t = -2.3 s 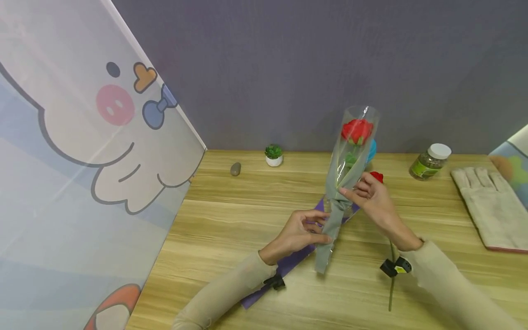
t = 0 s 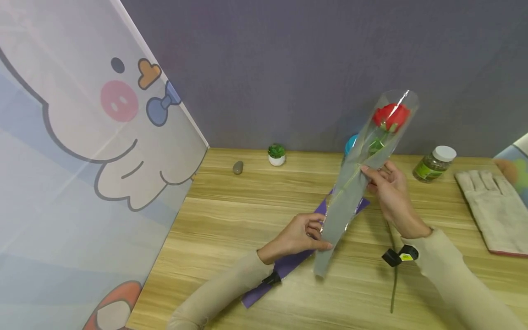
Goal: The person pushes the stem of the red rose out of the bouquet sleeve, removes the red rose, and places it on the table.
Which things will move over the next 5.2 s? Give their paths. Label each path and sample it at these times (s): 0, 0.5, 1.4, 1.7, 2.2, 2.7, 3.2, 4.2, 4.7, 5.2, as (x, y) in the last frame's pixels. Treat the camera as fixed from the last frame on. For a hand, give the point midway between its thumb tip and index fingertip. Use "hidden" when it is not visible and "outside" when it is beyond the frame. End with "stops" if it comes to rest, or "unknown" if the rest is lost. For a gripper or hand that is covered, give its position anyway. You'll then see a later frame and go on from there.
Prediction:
large red rose with leafy stem: (374, 149) (366, 150) (363, 152) (366, 153) (366, 152) (360, 149) (364, 150) (371, 149) (373, 148) (379, 141)
gray translucent bouquet sleeve: (354, 182) (350, 180) (349, 183) (350, 186) (349, 187) (344, 187) (345, 189) (348, 190) (351, 191) (356, 189)
left hand: (332, 242) (335, 219) (337, 222) (337, 222) (338, 217) (337, 213) (337, 213) (341, 213) (342, 219) (340, 225)
right hand: (368, 163) (363, 165) (357, 173) (357, 177) (354, 183) (347, 183) (347, 185) (350, 190) (353, 190) (362, 184)

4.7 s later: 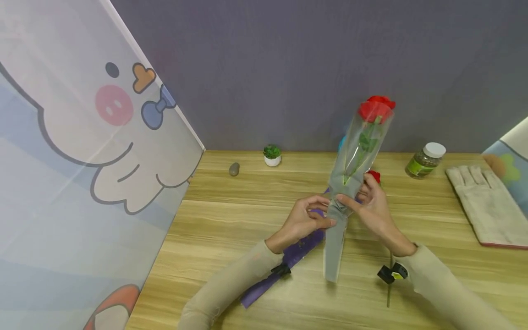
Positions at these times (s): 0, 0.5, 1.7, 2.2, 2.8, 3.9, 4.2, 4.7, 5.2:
large red rose with leafy stem: (365, 146) (370, 139) (378, 134) (375, 137) (371, 142) stops
gray translucent bouquet sleeve: (345, 189) (349, 186) (354, 181) (348, 183) (348, 185) (347, 182) (347, 183) (348, 185) (348, 191)
left hand: (337, 217) (335, 222) (338, 201) (341, 205) stops
right hand: (346, 187) (355, 181) (362, 173) (357, 178) (360, 174) (361, 169) (361, 169) (360, 173) (353, 179)

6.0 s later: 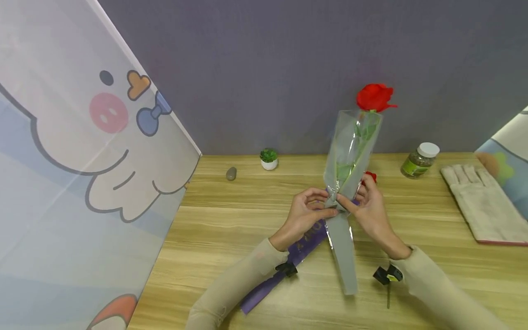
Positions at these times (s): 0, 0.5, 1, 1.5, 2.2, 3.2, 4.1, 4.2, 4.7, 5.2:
large red rose with leafy stem: (363, 138) (363, 138) (372, 130) (369, 134) (367, 139) (365, 143) (368, 144) stops
left hand: (336, 207) (335, 212) (338, 221) (336, 203) (339, 207) stops
right hand: (346, 188) (345, 185) (352, 178) (350, 181) (347, 184) (360, 169) (361, 170) (361, 170) (358, 175) (356, 179)

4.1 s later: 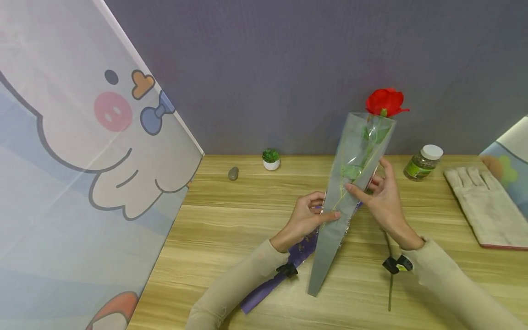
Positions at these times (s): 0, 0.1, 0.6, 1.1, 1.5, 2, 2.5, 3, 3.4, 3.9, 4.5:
large red rose with leafy stem: (370, 145) (371, 145) (371, 145) (372, 143) (373, 142) (376, 140) (373, 144) (370, 147) (375, 153) (372, 159) (373, 164)
gray translucent bouquet sleeve: (341, 200) (340, 200) (339, 204) (338, 206) (338, 207) (339, 205) (335, 207) (333, 209) (332, 213) (332, 217) (331, 223)
right hand: (363, 171) (363, 171) (360, 176) (358, 180) (357, 182) (360, 177) (356, 180) (355, 182) (376, 165) (394, 140) (387, 142)

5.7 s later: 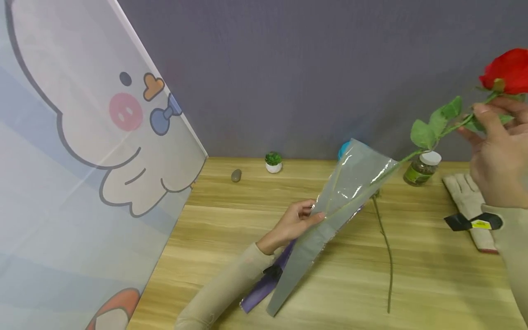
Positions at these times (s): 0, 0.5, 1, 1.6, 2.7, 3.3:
large red rose with leafy stem: (437, 138) hidden hidden (418, 208) (407, 225) (407, 225)
gray translucent bouquet sleeve: (324, 218) (309, 212) (295, 226) (295, 245) (304, 249) (303, 250)
left hand: (327, 214) (309, 208) (301, 219) (297, 226) (298, 233) (293, 225)

